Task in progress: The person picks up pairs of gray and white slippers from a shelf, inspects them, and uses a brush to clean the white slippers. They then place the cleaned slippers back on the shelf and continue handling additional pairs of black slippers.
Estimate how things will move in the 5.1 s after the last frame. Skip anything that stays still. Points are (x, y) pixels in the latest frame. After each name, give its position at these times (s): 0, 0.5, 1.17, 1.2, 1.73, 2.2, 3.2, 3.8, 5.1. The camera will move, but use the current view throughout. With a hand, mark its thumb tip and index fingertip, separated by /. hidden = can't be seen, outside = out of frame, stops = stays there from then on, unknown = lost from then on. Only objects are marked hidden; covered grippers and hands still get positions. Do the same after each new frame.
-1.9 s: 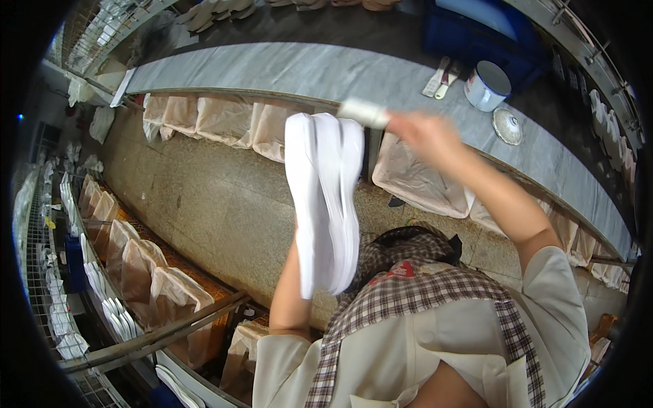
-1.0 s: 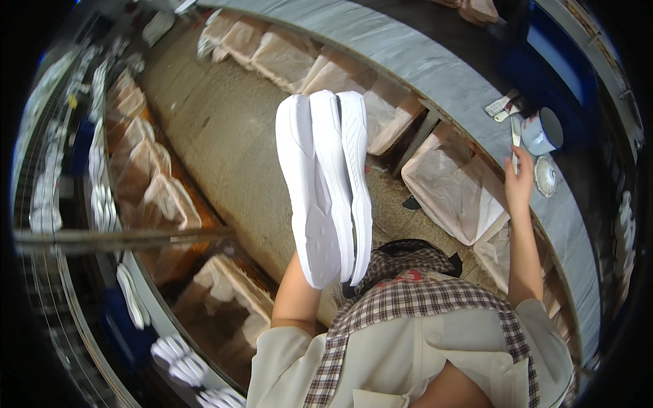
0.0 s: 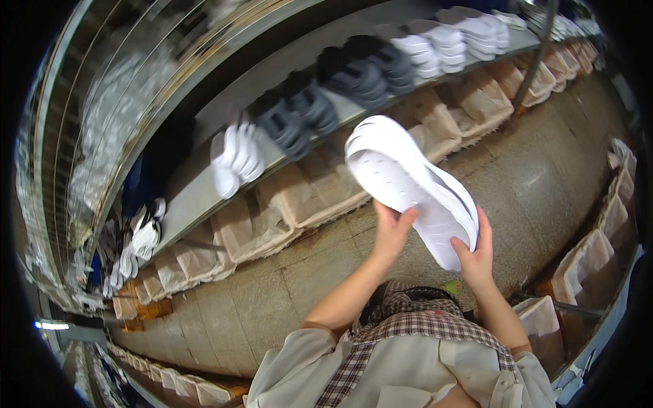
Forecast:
stack of white slipper soles: (413, 189) (226, 253) (201, 171) (204, 169) (219, 163) stops
stack of black slipper soles: hidden hidden hidden hidden hidden (189, 143) (185, 273) (183, 288) (194, 303)
left hand: (411, 205)/(379, 182) (242, 275)/(212, 245) (192, 168)/(200, 167) (195, 165)/(204, 165) (197, 160)/(214, 163) (179, 145)/(187, 146) (176, 296)/(176, 271) (180, 282)/(188, 282) (187, 285)/(199, 293)
right hand: (454, 241)/(475, 208) (258, 243)/(233, 231) (271, 203)/(267, 202) (276, 206)/(273, 204) (269, 226)/(267, 222) (241, 278)/(242, 274) (192, 291)/(206, 277) (182, 310)/(212, 301) (207, 310)/(195, 308)

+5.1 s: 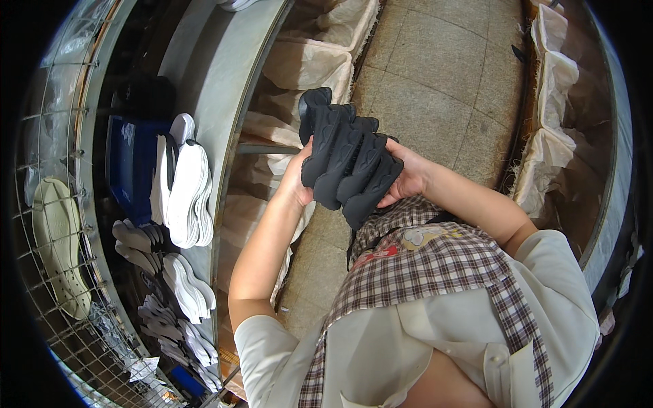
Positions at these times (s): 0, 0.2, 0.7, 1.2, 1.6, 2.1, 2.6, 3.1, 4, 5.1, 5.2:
stack of black slipper soles: (346, 158) (346, 157) (330, 138) (301, 108) (292, 118) (333, 139) (286, 150) (291, 142) (320, 143) (311, 143) (314, 143)
left hand: (315, 134)/(340, 136) (316, 132)/(340, 134) (308, 143)/(316, 132) (297, 130)/(312, 117) (295, 145)/(305, 133) (300, 130)/(313, 117) (300, 133)/(318, 116) (269, 154)/(296, 117) (263, 159)/(283, 132) (238, 157)/(279, 109) (242, 151)/(281, 107)
right hand: (376, 135)/(354, 167) (376, 135)/(354, 166) (359, 115)/(344, 130) (348, 128)/(341, 74) (355, 129)/(334, 56) (365, 90)/(328, 78) (331, 206)/(302, 135) (399, 111)/(350, 88) (398, 134)/(353, 113) (429, 112)/(382, 113) (431, 109)/(383, 108)

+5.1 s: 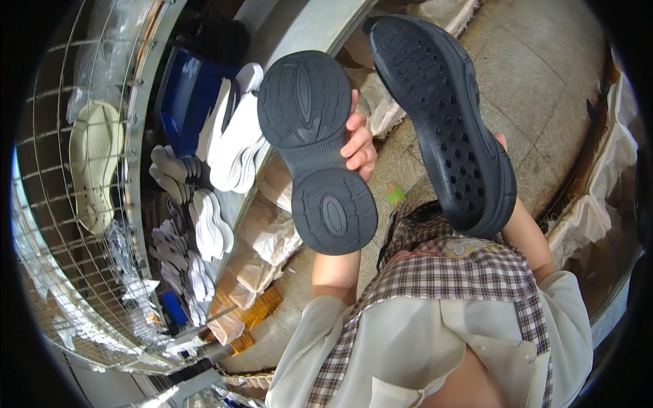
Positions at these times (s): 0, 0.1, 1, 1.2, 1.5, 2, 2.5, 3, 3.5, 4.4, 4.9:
stack of black slipper soles: (383, 143) (385, 143) (381, 76) (336, 34) (323, 7) outside stops
stack of black slipper soles: (217, 36) (217, 36) (217, 36) (217, 36) (217, 36) (217, 36) (225, 33) (228, 31) (274, 54) (332, 156) (357, 199)
left hand: (304, 127)/(357, 93) (310, 123)/(359, 91) (345, 77)/(331, 63) (301, 34)/(300, 24) (290, 2)/outside (231, 36)/(244, 44) (226, 46)/(236, 45) (231, 44)/(236, 42) (282, 111)/(296, 109) (291, 161)/(298, 141) (327, 158)/(345, 161)
right hand: (494, 144)/(451, 128) (498, 142)/(454, 124) (434, 92)/(409, 90) (389, 44)/(368, 45) (394, 21)/(386, 25) (410, 26)/(405, 32) (435, 115)/(432, 120) (443, 122)/(442, 125) (368, 73)/(363, 87) (383, 128)/(360, 139) (413, 157)/(379, 174)

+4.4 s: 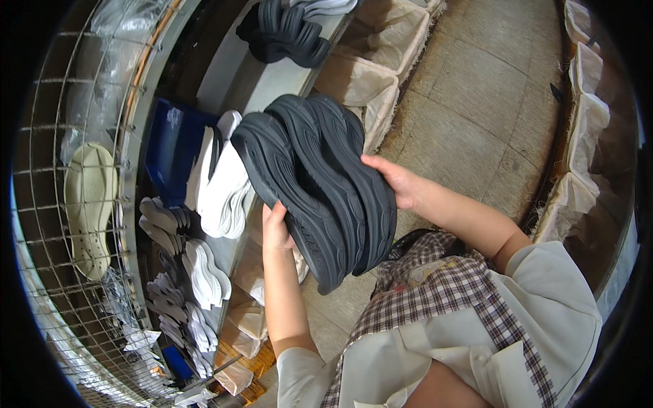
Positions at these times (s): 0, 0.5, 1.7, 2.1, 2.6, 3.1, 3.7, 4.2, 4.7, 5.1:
stack of black slipper soles: (318, 186) (345, 226) (320, 200) (305, 174) (298, 173) (320, 205) (354, 181) (333, 171) (339, 169) (333, 173)
left hand: (280, 198)/(284, 179) (313, 191)/(330, 192) (292, 199)/(309, 187) (305, 200)/(305, 181) (314, 204)/(308, 183) (309, 210)/(315, 187) (331, 185)/(335, 162) (321, 194)/(334, 162) (308, 194)/(327, 154) (293, 193)/(309, 156)
right hand: (360, 154)/(341, 169) (393, 177)/(363, 199) (367, 180)/(371, 156) (362, 197)/(361, 136) (369, 203)/(362, 131) (378, 176)/(352, 137) (403, 175)/(381, 149) (450, 129)/(406, 120) (428, 161)/(386, 155) (440, 156)/(400, 151)

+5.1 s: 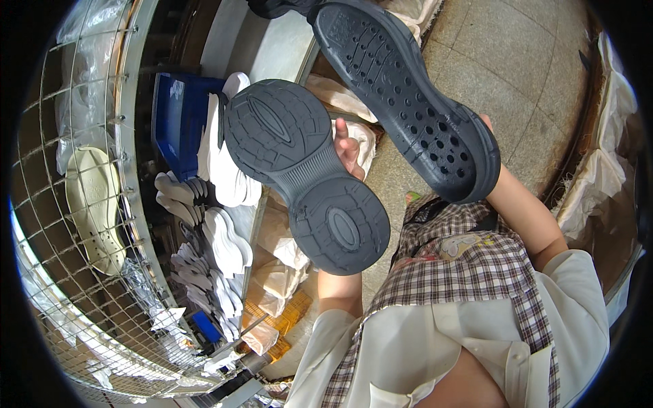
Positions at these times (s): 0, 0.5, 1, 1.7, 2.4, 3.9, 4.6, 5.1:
stack of black slipper soles: (352, 148) (325, 151) (298, 137) (175, 63) (250, 21) (269, 17) stops
single black slipper sole: hidden hidden hidden hidden (245, 34) (244, 59) (223, 26) (231, 19)
left hand: (308, 162)/(324, 117) (303, 153)/(323, 118) (305, 139)/(318, 108) (310, 162)/(305, 148) (348, 228)/(346, 222) (282, 72)/(257, 74) (246, 26)/(218, 36) (251, 22)/(221, 21)
right hand: (476, 120)/(430, 110) (459, 123)/(417, 125) (460, 126)/(413, 125) (373, 55)/(342, 68) (348, 26)/(341, 36) (510, 159)/(509, 164) (517, 159)/(514, 161) (515, 182)/(513, 182)

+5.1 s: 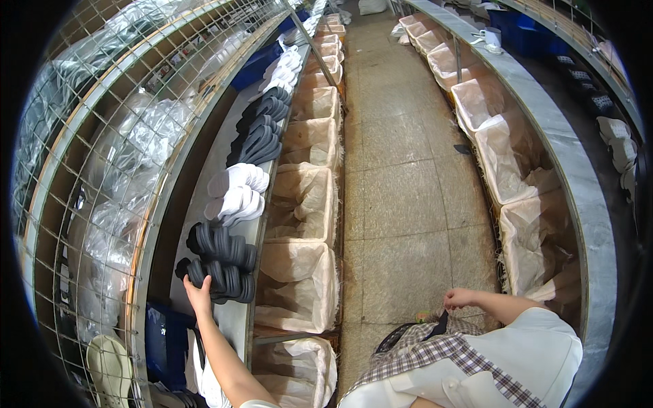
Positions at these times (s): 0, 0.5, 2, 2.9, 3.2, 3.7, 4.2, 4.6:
left hand: (207, 277)/(186, 273) (276, 314)/(261, 303) (365, 350)/(354, 340) (371, 354)/(361, 343) (373, 352)/(362, 340) (377, 355)/(367, 343) stops
right hand: (445, 307)/(445, 307) (474, 342)/(450, 322) (474, 330)/(450, 322) (475, 333)/(452, 324) (476, 332)/(449, 324) (479, 329)/(450, 322) (480, 327)/(454, 319) (481, 329)/(457, 323)

